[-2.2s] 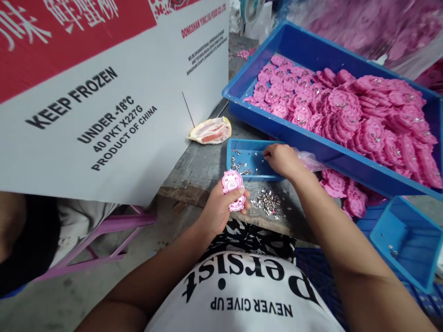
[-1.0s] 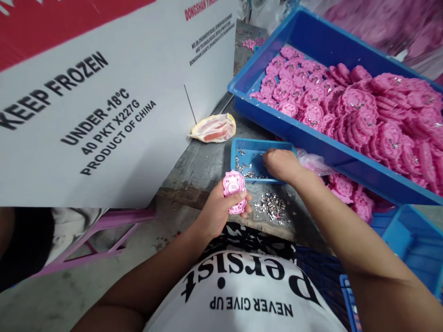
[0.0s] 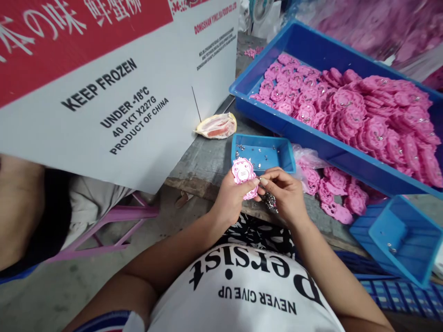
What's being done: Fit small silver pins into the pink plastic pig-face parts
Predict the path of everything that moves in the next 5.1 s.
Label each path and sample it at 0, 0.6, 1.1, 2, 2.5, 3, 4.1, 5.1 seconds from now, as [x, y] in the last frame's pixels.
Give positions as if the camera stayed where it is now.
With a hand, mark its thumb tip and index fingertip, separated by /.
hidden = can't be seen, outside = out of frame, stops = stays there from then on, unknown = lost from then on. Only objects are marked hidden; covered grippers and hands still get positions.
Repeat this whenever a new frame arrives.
pink plastic pig-face part: [244, 177] [250, 181] [255, 185] [257, 186] [257, 186] [257, 187] [261, 189] [252, 175]
left hand: [264, 179]/[254, 172] [271, 191]/[257, 175] [246, 162]/[265, 168] [244, 162]/[267, 169] [245, 162]/[268, 170] [246, 165]/[269, 173] [257, 167]/[276, 179] [268, 178]/[261, 166]
right hand: [260, 180]/[261, 182] [264, 189]/[268, 194] [264, 188]/[268, 197] [264, 189]/[267, 199] [263, 189]/[267, 199] [263, 191]/[268, 202] [264, 191]/[272, 204] [263, 183]/[267, 173]

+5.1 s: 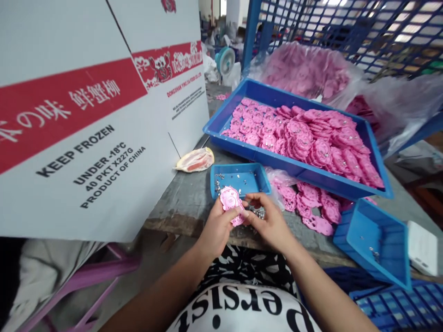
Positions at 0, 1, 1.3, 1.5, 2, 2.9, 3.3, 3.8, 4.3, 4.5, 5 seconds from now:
pink plastic pig-face part: [231, 204] [237, 127] [224, 129] [223, 130] [228, 132] stops
pink plastic pig-face part: hidden hidden hidden hidden hidden [311, 214] [275, 232] [243, 231] [245, 221] [244, 223] [240, 219]
left hand: [243, 205]/[238, 194] [201, 206]/[203, 200] [204, 209]/[206, 201] [203, 209]/[204, 200] [207, 211]/[206, 203] [270, 250]/[271, 241] [271, 232]/[271, 220] [251, 225]/[247, 221] [261, 226]/[253, 217] [261, 228]/[252, 218] [258, 227]/[247, 217]
right hand: [241, 211]/[244, 199] [230, 128]/[240, 119] [217, 133]/[224, 126] [219, 130]/[226, 126] [304, 187]/[307, 195] [316, 214]/[319, 215] [294, 249]/[292, 249] [270, 206]/[268, 204] [262, 225]/[263, 224] [257, 229]/[259, 228] [261, 227]/[262, 226]

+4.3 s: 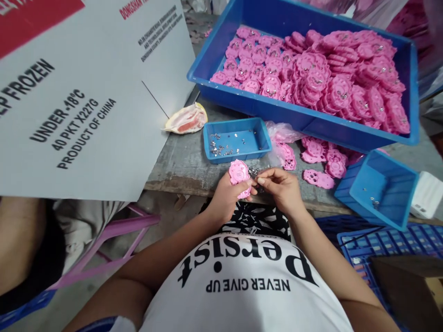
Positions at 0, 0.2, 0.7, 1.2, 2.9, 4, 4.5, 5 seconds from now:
left hand: [256, 180]/[248, 174] [256, 183]/[248, 174] [253, 182]/[242, 174] [231, 163]/[247, 166] [238, 189]/[234, 162] [235, 190]/[240, 159] [237, 196]/[234, 159] [239, 196]/[237, 162]
right hand: [257, 180]/[259, 180] [252, 184]/[254, 183] [256, 182]/[258, 181] [255, 178]/[258, 184] [244, 184]/[250, 195] stops

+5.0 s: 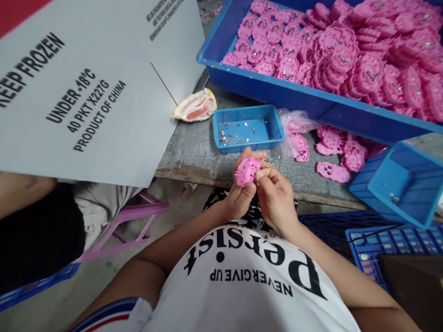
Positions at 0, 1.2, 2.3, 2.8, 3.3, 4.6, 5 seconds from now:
pink plastic pig-face part: [248, 171] [237, 163] [216, 168] [215, 170] [217, 168] [230, 169] [234, 168]
left hand: [250, 184]/[248, 149] [250, 170]/[242, 147] [224, 174]/[222, 164] [223, 176]/[220, 165] [226, 174]/[224, 164] [246, 177]/[240, 171] [249, 178]/[241, 169]
right hand: [257, 173]/[259, 182] [268, 169]/[267, 174] [250, 170]/[247, 171] [253, 161]/[251, 164] [260, 179]/[259, 179] [253, 181]/[244, 179] [252, 178]/[252, 181]

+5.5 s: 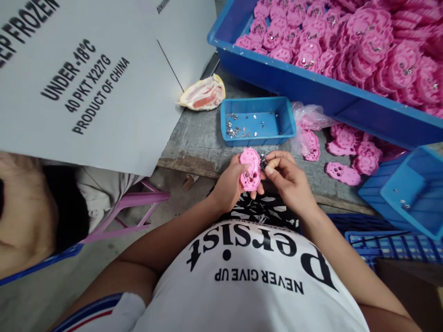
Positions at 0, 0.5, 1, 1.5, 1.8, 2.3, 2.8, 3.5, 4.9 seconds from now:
pink plastic pig-face part: [250, 169] [255, 173] [257, 174] [256, 174] [252, 166] [232, 159] [230, 159] [227, 149] [252, 158]
left hand: [254, 167]/[255, 159] [261, 158]/[266, 158] [262, 158]/[265, 160] [261, 163]/[263, 162] [262, 175]/[259, 158] [239, 165]/[236, 154] [238, 161]/[236, 156] [242, 155]/[232, 146] [235, 137]/[264, 146]
right hand: [265, 167]/[266, 175] [261, 174]/[263, 183] [261, 175]/[264, 182] [259, 174]/[265, 182] [268, 162]/[266, 159] [265, 120]/[261, 120] [256, 118]/[258, 118] [245, 128]/[256, 140] [258, 161]/[264, 172]

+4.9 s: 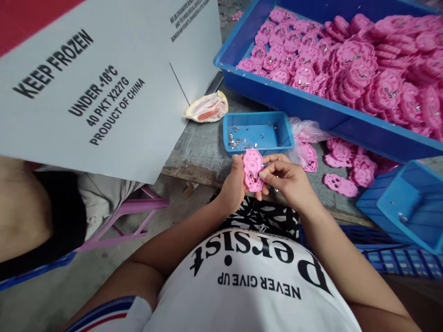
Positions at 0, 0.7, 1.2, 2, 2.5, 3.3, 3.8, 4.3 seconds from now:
pink plastic pig-face part: [253, 170] [248, 166] [241, 168] [235, 168] [238, 171] [241, 155] [249, 156] [250, 158]
left hand: [237, 150]/[265, 158] [233, 146]/[259, 154] [249, 173]/[248, 162] [239, 175]/[242, 166] [243, 180]/[245, 170] [220, 151]/[253, 140] [231, 157]/[257, 136] [229, 151]/[252, 138]
right hand: [258, 172]/[264, 182] [252, 169]/[258, 174] [276, 129]/[274, 128] [269, 133]/[265, 134] [264, 135]/[261, 136] [250, 162]/[257, 167] [256, 164]/[259, 168] [256, 162]/[265, 168]

